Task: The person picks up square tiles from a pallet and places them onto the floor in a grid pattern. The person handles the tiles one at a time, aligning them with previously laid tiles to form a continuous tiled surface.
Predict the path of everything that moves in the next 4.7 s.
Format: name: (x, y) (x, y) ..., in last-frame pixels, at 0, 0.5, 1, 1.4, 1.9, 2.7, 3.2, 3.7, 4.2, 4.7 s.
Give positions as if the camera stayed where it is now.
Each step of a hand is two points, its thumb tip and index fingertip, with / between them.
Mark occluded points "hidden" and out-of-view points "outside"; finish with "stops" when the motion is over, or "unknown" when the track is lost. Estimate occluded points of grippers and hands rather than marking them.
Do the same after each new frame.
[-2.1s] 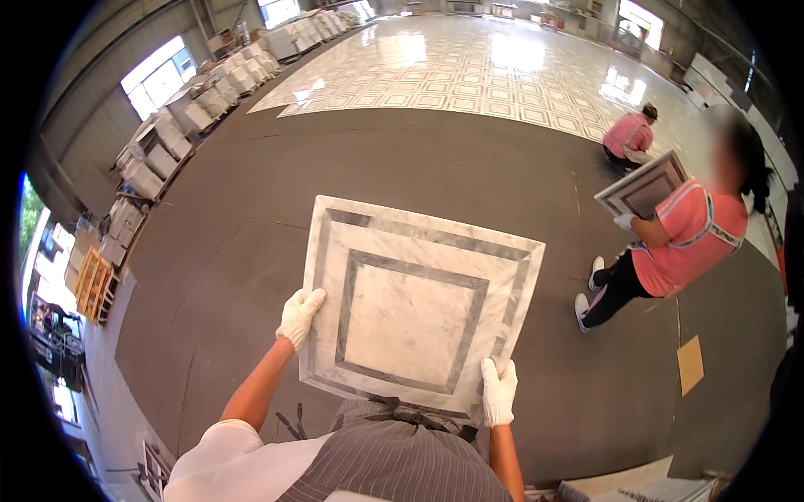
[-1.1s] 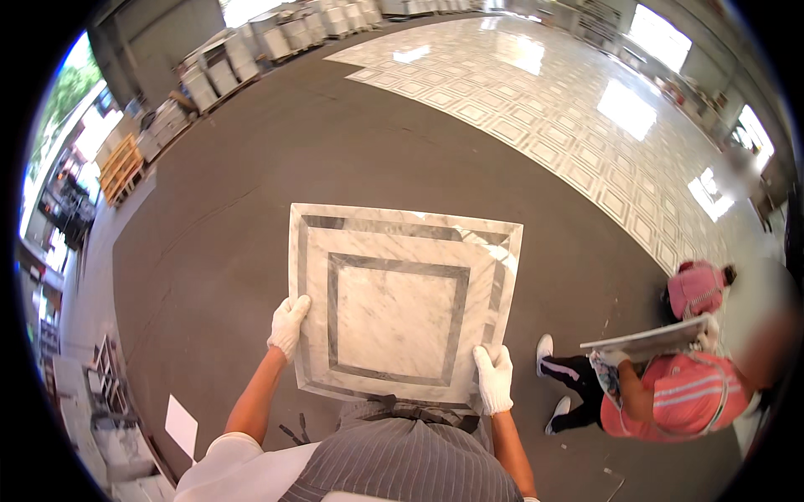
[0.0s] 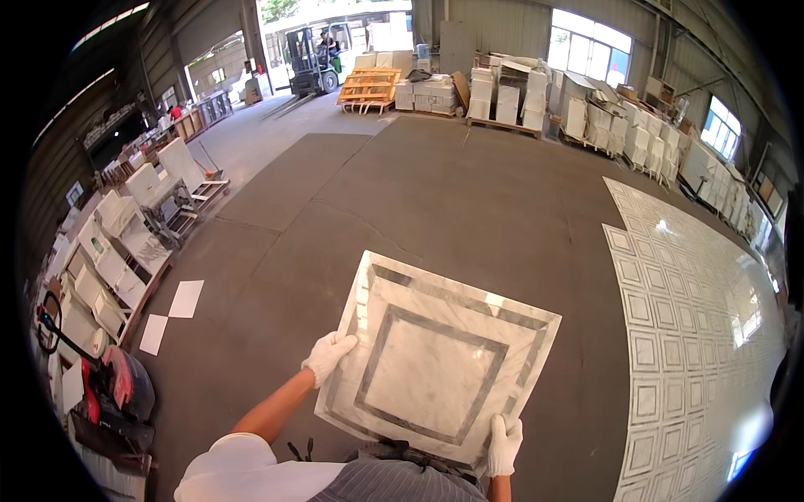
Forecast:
square marble tile with grey borders: (430, 370) (509, 227) (556, 151) (570, 127) (587, 111) (607, 109) (617, 128) (627, 142) (634, 164) (630, 188)
left hand: (355, 339)/(354, 342) (423, 235)/(425, 240) (486, 162)/(480, 165) (504, 137)/(500, 141) (541, 109)/(539, 113) (575, 100)/(573, 104) (598, 119)/(594, 122) (610, 130)/(605, 132) (619, 157)/(614, 158) (616, 183)/(611, 183)
right hand: (498, 417)/(497, 420) (551, 281)/(552, 287) (575, 197)/(575, 205) (585, 161)/(585, 169) (599, 140)/(599, 146) (616, 131)/(613, 136) (624, 143)/(620, 150) (629, 157)/(623, 163) (631, 180)/(626, 183) (622, 206)/(617, 208)

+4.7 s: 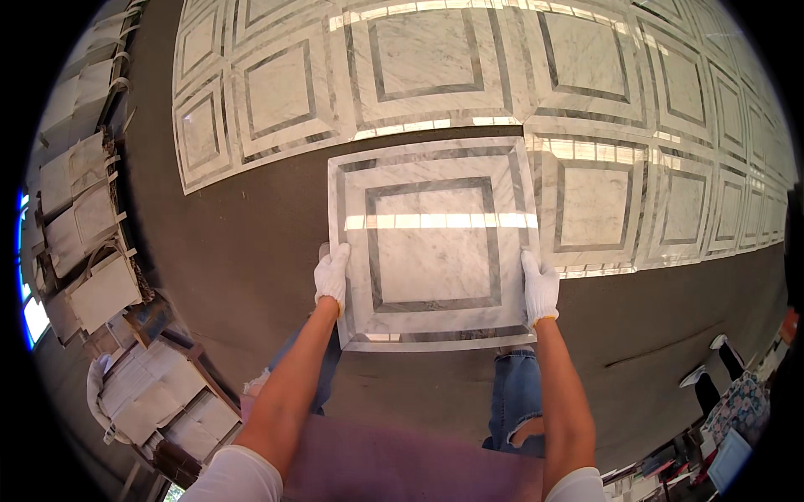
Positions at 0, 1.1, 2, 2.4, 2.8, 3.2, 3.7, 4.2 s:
square marble tile with grey borders: (433, 243) (440, 202) (446, 192) (447, 197) (443, 196) (443, 193) (619, 275) (619, 275)
left hand: (345, 244)/(347, 252) (374, 216)/(366, 229) (359, 204)/(350, 200) (361, 202)/(347, 198) (364, 203)/(350, 197) (367, 211)/(346, 198) (427, 401)/(422, 360) (569, 227)/(566, 158)
right hand: (526, 254)/(524, 263) (526, 229)/(539, 245) (496, 266)/(482, 289) (502, 272)/(489, 293) (502, 271)/(494, 288) (491, 263)/(489, 277) (547, 432)/(539, 423) (560, 487)/(550, 471)

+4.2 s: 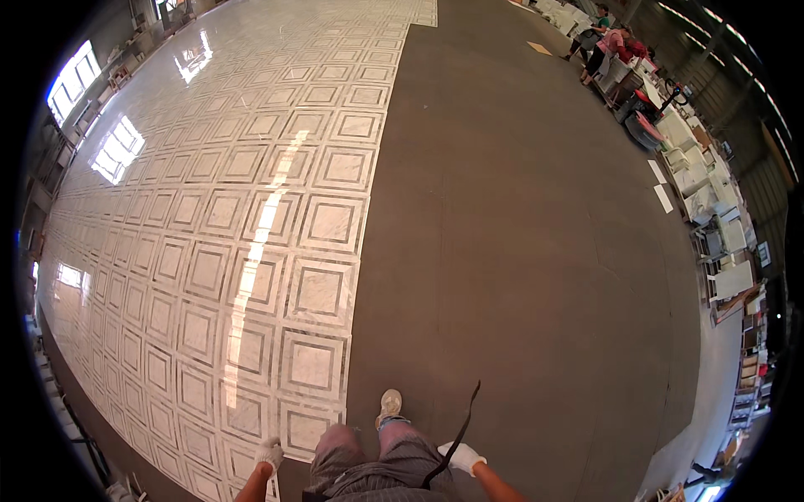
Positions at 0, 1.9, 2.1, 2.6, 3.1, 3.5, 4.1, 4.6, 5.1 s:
left hand: (287, 453)/(285, 443) (519, 83)/(516, 88) (538, 82)/(535, 86) (521, 81)/(520, 84) (575, 66)/(572, 69) (564, 70)/(561, 73) (588, 65)/(586, 66) (613, 63)/(612, 66) (611, 63)/(609, 66)
right hand: (447, 450)/(449, 448) (563, 173)/(559, 175) (571, 170)/(568, 171) (607, 91)/(606, 93) (600, 121)/(602, 126) (616, 100)/(617, 100) (618, 71)/(618, 77) (621, 70)/(620, 73) (626, 72)/(626, 76)

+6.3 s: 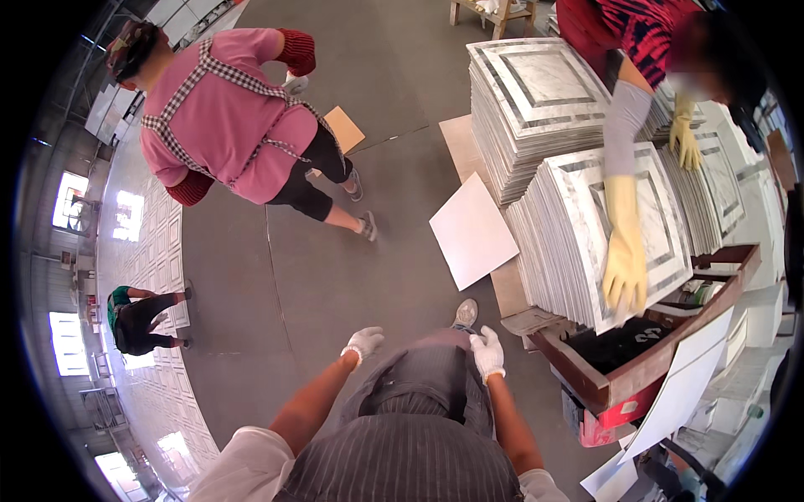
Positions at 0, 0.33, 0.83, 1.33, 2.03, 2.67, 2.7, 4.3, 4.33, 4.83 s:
white separator sheet: (474, 232) (474, 232) (486, 237) (489, 250) (477, 249) (469, 252) (462, 253) (344, 126) (345, 126) (352, 144)
left hand: (381, 339)/(381, 332) (407, 356)/(404, 349) (421, 356)/(412, 339) (428, 335)/(422, 325) (421, 335)/(403, 323) (430, 331)/(415, 319) (430, 331)/(415, 320) (324, 155)/(311, 163) (324, 155)/(312, 163) (338, 163)/(327, 173)
right hand: (473, 337)/(484, 329) (502, 283)/(515, 278) (527, 258)/(543, 240) (484, 285)/(489, 282) (502, 272)/(515, 260) (489, 271)/(494, 267) (482, 271)/(487, 268) (364, 112)/(370, 115) (364, 113)/(370, 116) (375, 132)/(386, 123)

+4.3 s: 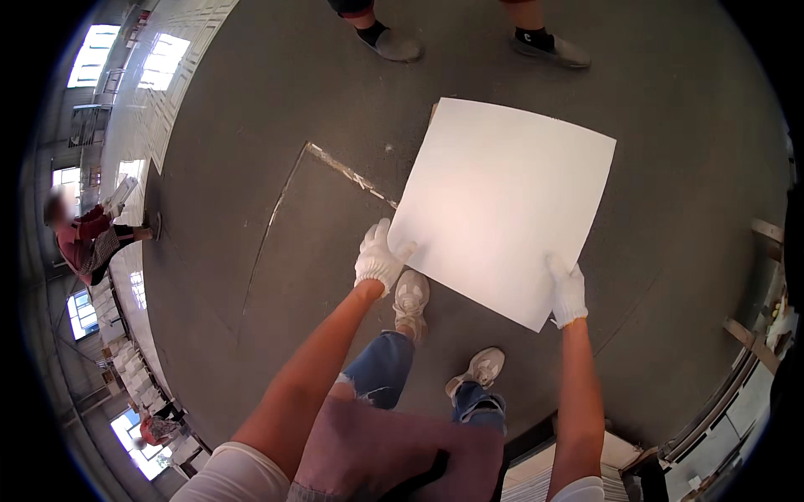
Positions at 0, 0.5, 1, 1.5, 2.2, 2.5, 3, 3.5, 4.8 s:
white separator sheet: (505, 208) (481, 189) (378, 343) hidden hidden outside outside outside hidden
brown cardboard sheet: (435, 110) (480, 124) (275, 209) hidden outside outside outside outside hidden
left hand: (413, 251)/(384, 224) (435, 217)/(407, 201) (360, 347)/(374, 337) outside/(253, 490) outside outside outside outside outside
right hand: (553, 257)/(555, 254) (531, 240)/(559, 235) (548, 357)/(539, 335) outside outside outside outside outside outside

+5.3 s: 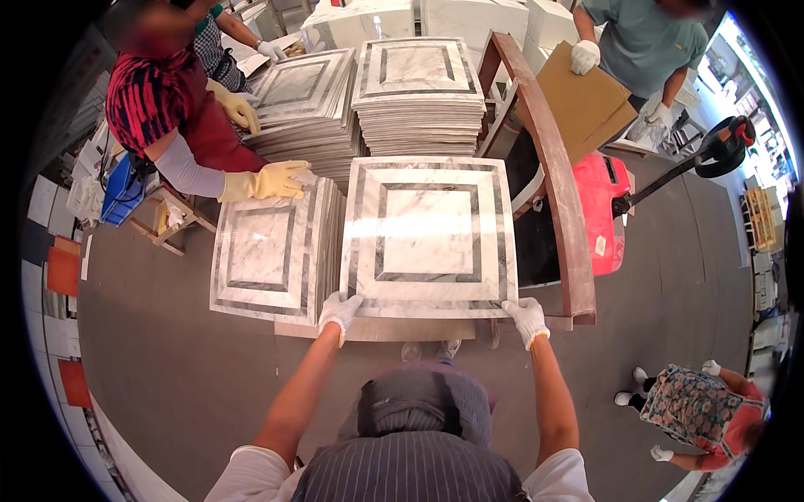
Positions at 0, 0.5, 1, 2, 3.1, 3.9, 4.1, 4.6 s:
square marble tile with grey borders: (427, 233) (423, 223) (436, 217) (439, 191) (438, 146) (444, 152) (438, 152) (406, 141)
white separator sheet: hidden hidden hidden (448, 206) (456, 285) (649, 299) (657, 279) (689, 263)
left hand: (358, 298)/(345, 297) (331, 276)/(336, 286) (320, 264)/(329, 260) (236, 126)/(238, 122) (435, 108)/(424, 86) (438, 109)/(424, 76) (435, 118)/(422, 83) (404, 92)/(392, 72)
right hand: (504, 304)/(514, 305) (508, 279)/(493, 278) (510, 253)/(497, 234) (556, 220)/(550, 204) (626, 298)/(596, 286) (659, 380)/(658, 368) (671, 339)/(671, 330) (554, 373)/(546, 373)

